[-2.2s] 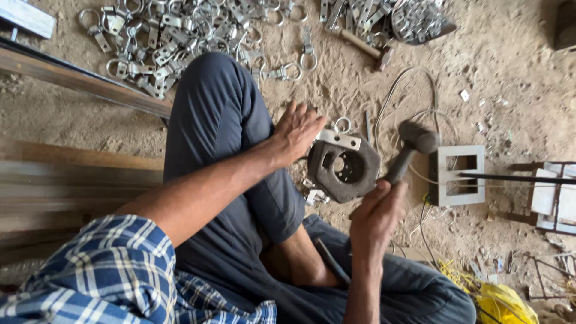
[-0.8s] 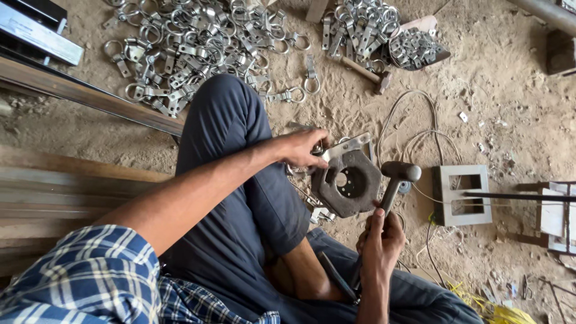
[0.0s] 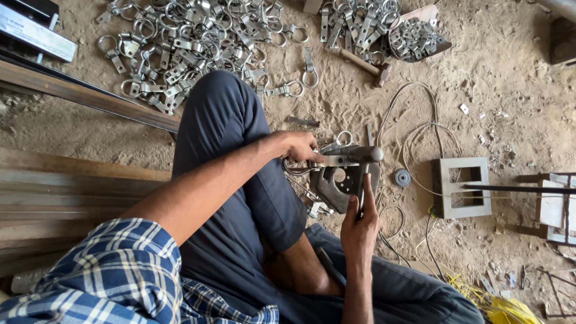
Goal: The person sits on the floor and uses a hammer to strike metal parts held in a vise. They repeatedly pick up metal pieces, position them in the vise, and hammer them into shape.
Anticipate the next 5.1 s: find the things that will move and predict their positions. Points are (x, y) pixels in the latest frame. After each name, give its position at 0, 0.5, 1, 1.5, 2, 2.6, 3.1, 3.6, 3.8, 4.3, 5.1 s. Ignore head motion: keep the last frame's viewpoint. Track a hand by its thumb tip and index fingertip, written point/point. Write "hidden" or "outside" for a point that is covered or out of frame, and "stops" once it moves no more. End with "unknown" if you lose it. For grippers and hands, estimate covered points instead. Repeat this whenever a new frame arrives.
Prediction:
dark metal-handled hammer: (364, 173) (353, 168) (380, 179) (375, 176) (365, 175) (352, 173) (396, 170) (356, 171) (373, 175) (388, 169) (401, 223)
steel strap with holes and ring: (328, 161) (321, 160) (334, 155) (334, 131) (334, 144) (326, 161) (333, 156) (331, 156) (336, 155) (333, 157) (339, 129)
left hand: (327, 163)/(313, 153) (323, 161)/(305, 157) (323, 153)/(313, 154) (321, 128)/(321, 138) (325, 140)/(317, 146) (323, 159)/(315, 156) (325, 157)/(308, 153) (329, 159)/(313, 151) (328, 158)/(312, 154) (324, 162)/(307, 158) (326, 130)/(316, 146)
right hand: (355, 196)/(370, 174) (351, 193)/(364, 171) (366, 202)/(386, 182) (363, 200)/(381, 183) (355, 198)/(371, 178) (346, 199)/(356, 176) (372, 195)/(394, 173) (352, 198)/(364, 173) (363, 207)/(380, 182) (372, 210)/(391, 189) (398, 242)/(405, 222)

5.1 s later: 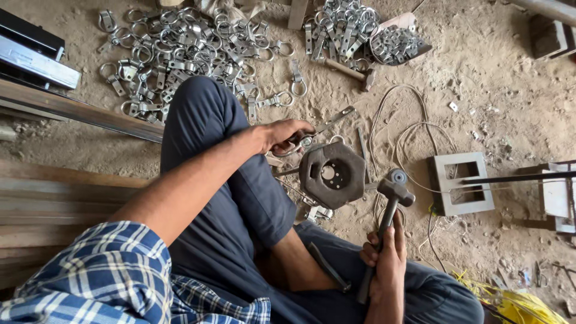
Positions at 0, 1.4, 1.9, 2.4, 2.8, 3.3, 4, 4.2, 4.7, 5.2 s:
dark metal-handled hammer: (390, 211) (381, 201) (393, 174) (397, 203) (393, 202) (365, 176) (391, 197) (389, 194) (367, 179) (379, 176)
steel strap with holes and ring: (322, 127) (343, 165) (346, 168) (347, 167) (345, 164) (340, 168) (342, 165) (341, 162) (333, 171) (337, 172)
left hand: (311, 129)/(303, 145) (339, 180)/(334, 154) (349, 205)/(334, 144) (340, 212)/(334, 143) (327, 205)/(335, 139) (330, 209)/(333, 144) (330, 156)/(323, 159) (334, 160)/(318, 150) (332, 197)/(321, 143) (335, 200)/(325, 143)
right hand: (389, 229)/(394, 210) (381, 219)/(389, 202) (376, 204)/(398, 180) (393, 216)/(404, 202) (390, 215)/(401, 202) (361, 201)/(373, 177) (383, 214)/(400, 197) (379, 213)/(397, 198) (354, 207)/(368, 182) (367, 204)/(384, 182)

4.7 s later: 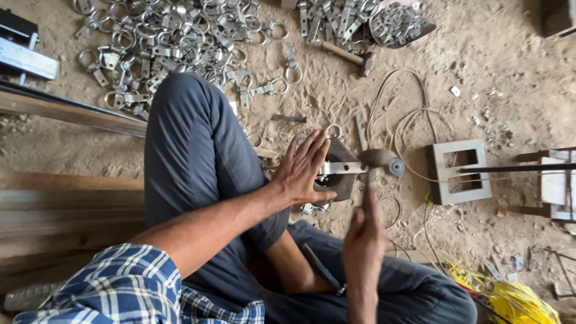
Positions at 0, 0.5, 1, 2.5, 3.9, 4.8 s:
dark metal-handled hammer: (371, 180) (384, 178) (369, 184) (381, 183) (389, 185) (369, 214)
left hand: (333, 195)/(322, 138) (335, 198)/(327, 138) (338, 199)/(329, 138) (340, 204)/(333, 134) (336, 202)/(331, 137) (335, 148)/(316, 158)
right hand: (357, 209)/(372, 183) (370, 207)/(389, 184) (365, 209)/(377, 184) (371, 212)/(390, 192) (377, 222)/(398, 195) (368, 225)/(362, 214)

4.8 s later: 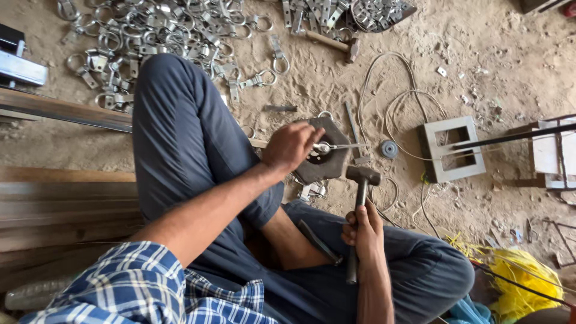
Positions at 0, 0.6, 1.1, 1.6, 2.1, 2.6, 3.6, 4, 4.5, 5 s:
dark metal-handled hammer: (362, 196) (365, 196) (368, 169) (351, 161) (379, 181) (387, 191) (381, 192) (373, 180) (366, 166) (368, 181)
steel strap with holes and ring: (331, 147) (334, 145) (334, 148) (326, 144) (326, 153) (326, 153) (330, 155) (330, 155) (319, 148) (325, 147)
left hand: (322, 134)/(306, 146) (314, 141)/(306, 132) (325, 181)/(311, 125) (320, 163)/(310, 120) (300, 157)/(313, 127) (298, 178)/(307, 115) (311, 152)/(325, 114) (323, 130)/(309, 129) (299, 143)/(305, 125) (319, 156)/(320, 119)
right hand: (361, 206)/(356, 197) (365, 206)/(363, 192) (356, 199)/(375, 176) (344, 188)/(362, 166) (370, 194)/(371, 190) (372, 199)/(372, 194) (366, 198)/(367, 193) (350, 195)/(358, 180) (345, 186)/(352, 171) (352, 189)/(357, 182)

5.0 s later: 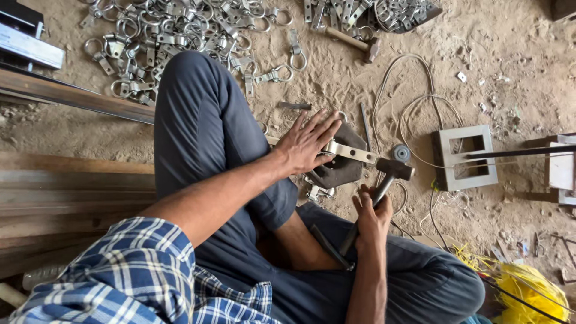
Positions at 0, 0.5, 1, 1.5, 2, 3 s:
dark metal-handled hammer: (383, 188) (365, 170) (375, 161) (414, 161) (389, 166) (387, 200)
left hand: (334, 158)/(338, 121) (335, 160)/(339, 123) (337, 180)/(339, 122) (337, 185)/(337, 125) (336, 185)/(335, 125) (334, 179)/(333, 124)
right hand: (366, 195)/(372, 188) (357, 193)/(375, 165) (375, 178)/(384, 178) (413, 175)/(416, 176) (390, 179)/(398, 182) (392, 201)/(379, 206)

